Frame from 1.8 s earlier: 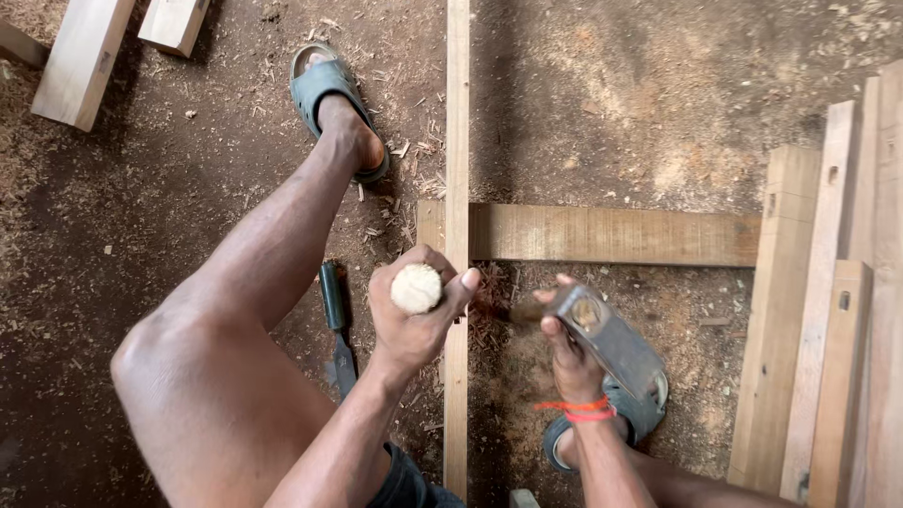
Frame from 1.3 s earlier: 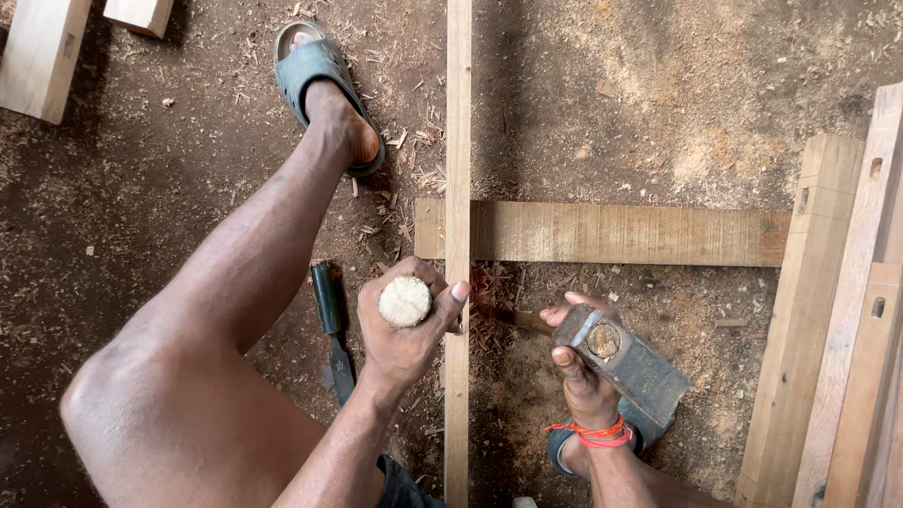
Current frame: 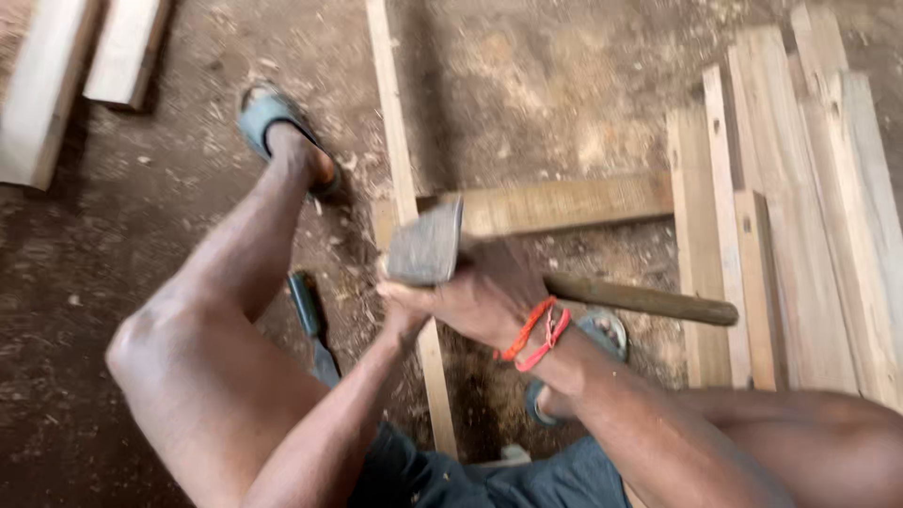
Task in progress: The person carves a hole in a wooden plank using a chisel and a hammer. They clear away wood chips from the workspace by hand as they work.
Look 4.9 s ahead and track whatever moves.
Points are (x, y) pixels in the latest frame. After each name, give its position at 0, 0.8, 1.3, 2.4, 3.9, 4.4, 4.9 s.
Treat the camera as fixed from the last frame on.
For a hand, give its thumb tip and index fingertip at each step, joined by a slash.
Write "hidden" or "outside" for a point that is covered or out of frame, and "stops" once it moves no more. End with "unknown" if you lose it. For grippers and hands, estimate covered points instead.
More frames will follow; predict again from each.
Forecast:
adze-shaped hammer with wooden handle: (459, 261) (545, 257) (543, 262) (496, 241) (520, 273) (542, 297) (552, 305)
narrow chisel with bright green handle: hidden (380, 231) (396, 237) hidden (404, 252) (403, 250) (374, 249)
left hand: (445, 261)/(439, 249) (419, 212)/(405, 227) (433, 222)/(418, 235) (446, 266)/(429, 245) (438, 243)/(424, 249) (435, 246)/(402, 226) (403, 225)/(389, 230)
right hand: (383, 291)/(399, 252) (494, 259)/(507, 217) (502, 269)/(507, 237) (398, 274)/(407, 239) (462, 298)/(476, 236) (492, 308)/(500, 272) (496, 307)/(506, 273)

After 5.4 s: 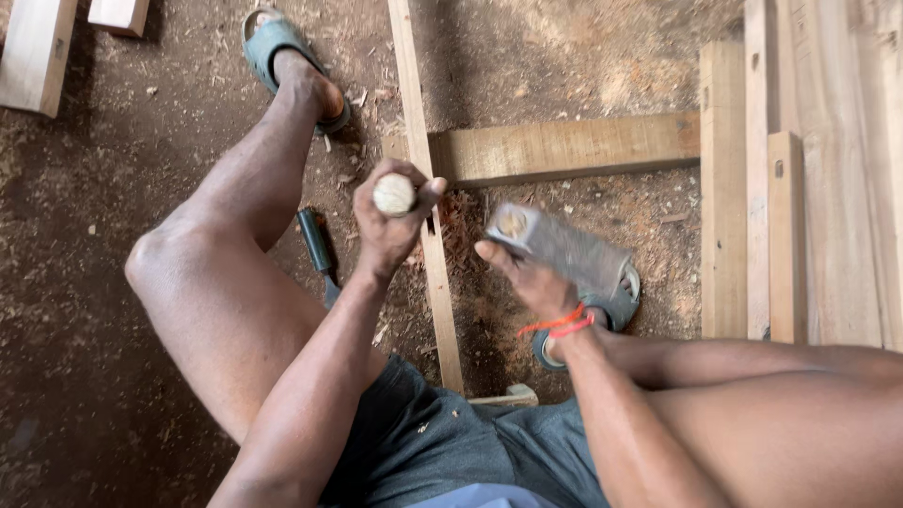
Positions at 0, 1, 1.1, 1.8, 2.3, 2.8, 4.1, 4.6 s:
adze-shaped hammer with wooden handle: (546, 243) (508, 231) (527, 219) (549, 203) (501, 195) (471, 212) (457, 202) (536, 232)
narrow chisel with bright green handle: (399, 199) (422, 188) (409, 178) (415, 176) hidden hidden hidden (420, 191)
left hand: (437, 185)/(422, 182) (450, 191)/(443, 177) (448, 172)/(430, 169) (441, 169)/(427, 161) (447, 177)/(449, 181) (449, 208)/(441, 190) (443, 198)/(441, 175) (450, 194)/(434, 192)
right hand: (480, 254)/(497, 240) (434, 250)/(451, 185) (444, 244)/(470, 173) (452, 227)/(493, 136) (436, 215)/(466, 154) (415, 224)/(441, 200) (415, 226)/(438, 163) (450, 243)/(482, 166)

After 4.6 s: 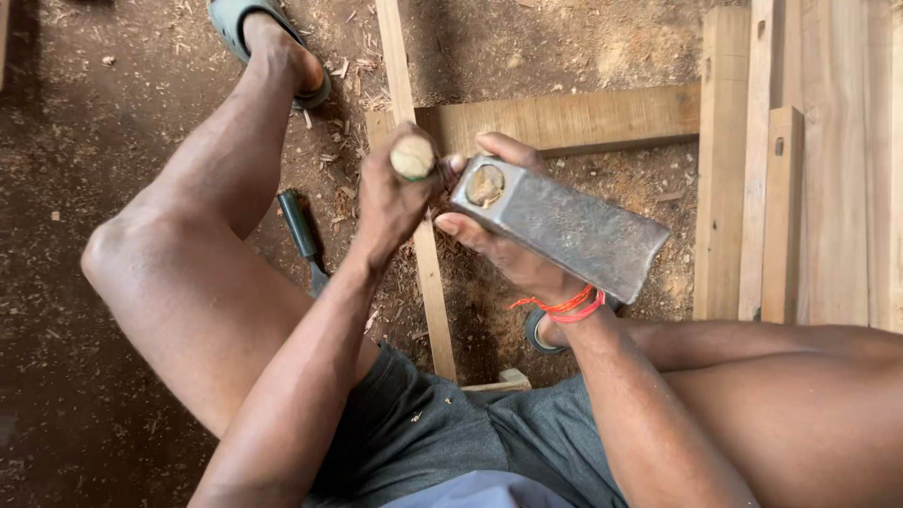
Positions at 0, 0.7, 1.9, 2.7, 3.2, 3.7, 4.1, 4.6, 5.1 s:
adze-shaped hammer with wooden handle: (543, 219) (561, 235) (563, 217) (547, 205) (550, 218) (548, 226) (547, 224) (537, 226) (535, 228)
narrow chisel with bright green handle: (415, 167) (416, 163) (377, 210) stops
wide chisel with dark green handle: (309, 251) (309, 251) (319, 254) (334, 251) (372, 123) (438, 142) (457, 151) (464, 157) (464, 158)
left hand: (447, 170)/(430, 167) (452, 172)/(435, 166) (335, 227)/(332, 208) (339, 213)/(321, 213) (413, 113)/(391, 119) (477, 137)/(451, 144) (500, 156)/(472, 154) stops
right hand: (448, 229)/(486, 143) (500, 222)/(523, 183) (504, 209)/(522, 176) (491, 203)/(509, 166) (496, 216)/(507, 175) (486, 219)/(507, 180) (484, 219)/(506, 179) (477, 220)/(499, 179) (472, 222)/(494, 183)

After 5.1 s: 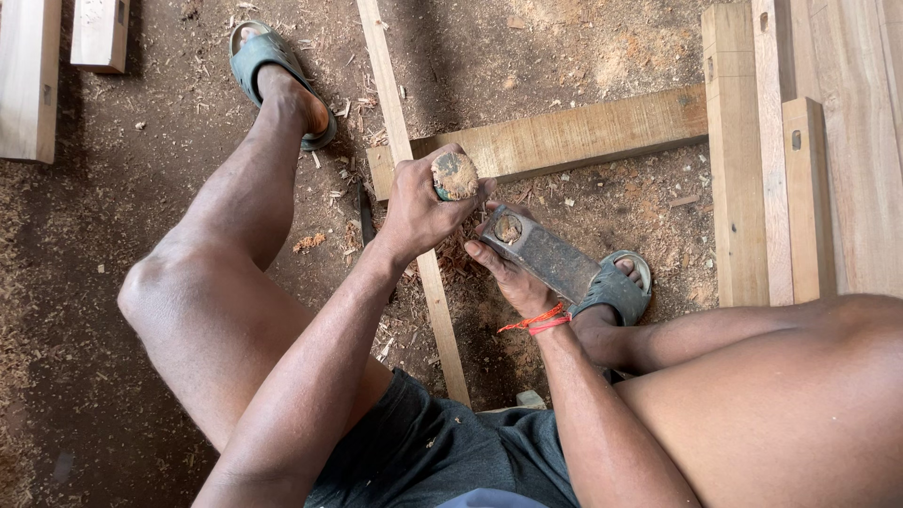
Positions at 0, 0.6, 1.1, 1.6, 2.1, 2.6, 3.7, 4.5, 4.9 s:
adze-shaped hammer with wooden handle: (533, 248) (500, 168) (475, 207) (489, 200) (449, 238) (563, 189) (494, 181) (463, 205) (527, 194)
wide chisel with dark green handle: (446, 192) hidden hidden hidden hidden (416, 183) hidden hidden (419, 197)
left hand: (492, 187)/(466, 186) (456, 192)/(466, 169) (458, 216)/(442, 178) (455, 223)/(433, 179) (453, 236)/(453, 212) (452, 187)/(446, 182) (453, 197)/(449, 186) (459, 240)/(460, 204) (450, 201)/(440, 184)
right hand: (469, 248)/(490, 207) (408, 212)/(427, 166) (411, 226)/(438, 177) (396, 214)/(418, 151) (413, 235)/(410, 190) (457, 214)/(492, 134) (415, 213)/(436, 129) (412, 231)/(434, 202) (429, 230)/(436, 174)

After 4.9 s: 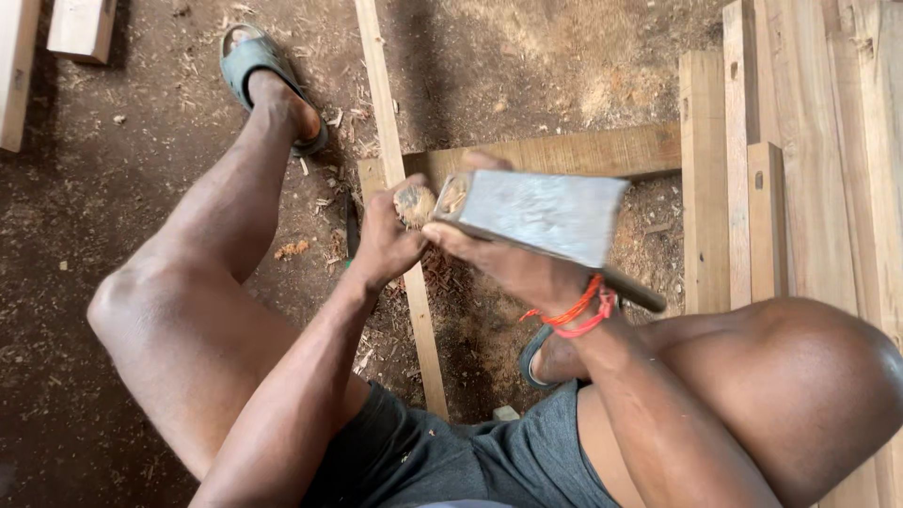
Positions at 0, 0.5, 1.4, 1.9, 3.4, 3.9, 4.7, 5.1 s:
adze-shaped hammer with wooden handle: (525, 214) (541, 237) (511, 237) (551, 210) (521, 207) (469, 206) (414, 207) (423, 210)
wide chisel with dark green handle: (413, 212) (413, 210) (406, 218) (369, 199) (362, 204) (367, 220) hidden hidden
left hand: (444, 217)/(435, 201) (445, 213)/(434, 206) (434, 222)/(424, 216) (404, 186)/(380, 177) (389, 180)/(381, 193) (399, 202)/(388, 209) (410, 207)/(395, 177) (414, 201)/(408, 174)
right hand: (430, 243)/(441, 190) (437, 260)/(470, 161) (449, 252)/(471, 178) (510, 215)/(505, 208) (468, 224)/(483, 165) (376, 258)/(385, 188) (342, 254)/(372, 222) (358, 256)/(401, 243)

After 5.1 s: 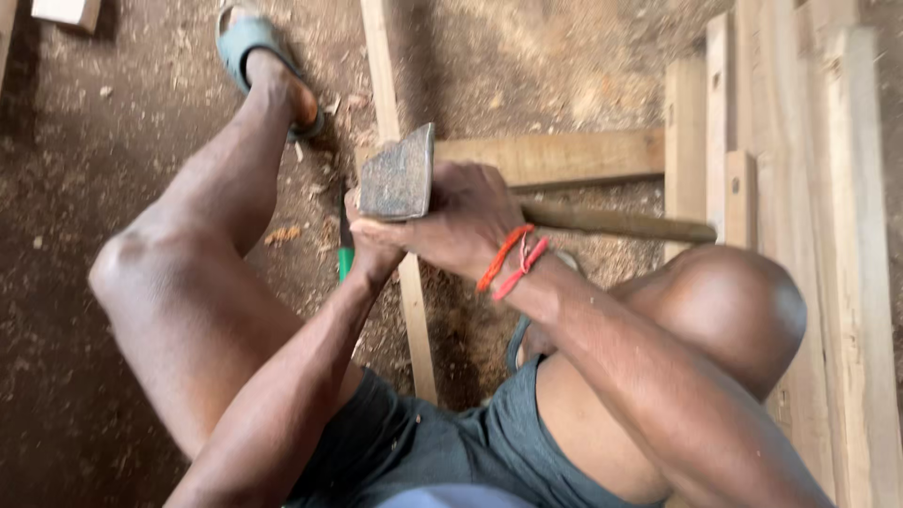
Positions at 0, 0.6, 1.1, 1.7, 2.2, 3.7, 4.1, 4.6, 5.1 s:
adze-shaped hammer with wooden handle: (426, 186) (426, 215) (443, 188) (445, 176) (473, 196) (506, 176) (425, 182) (459, 155) (471, 182)
left hand: (411, 187)/(405, 161) (422, 203)/(406, 177) (422, 202)/(426, 188) (429, 199)/(428, 182) (419, 173)/(417, 171) (414, 173)/(401, 183) (426, 204)/(415, 177) (434, 207)/(436, 199) (441, 223)/(422, 185)
right hand: (363, 227)/(403, 219) (362, 245)/(385, 217) (372, 220)/(387, 194) (370, 215)/(386, 187) (392, 237)/(404, 152) (397, 219)/(401, 176) (359, 212)/(382, 165) (377, 216)/(392, 197) (378, 219)/(396, 202)

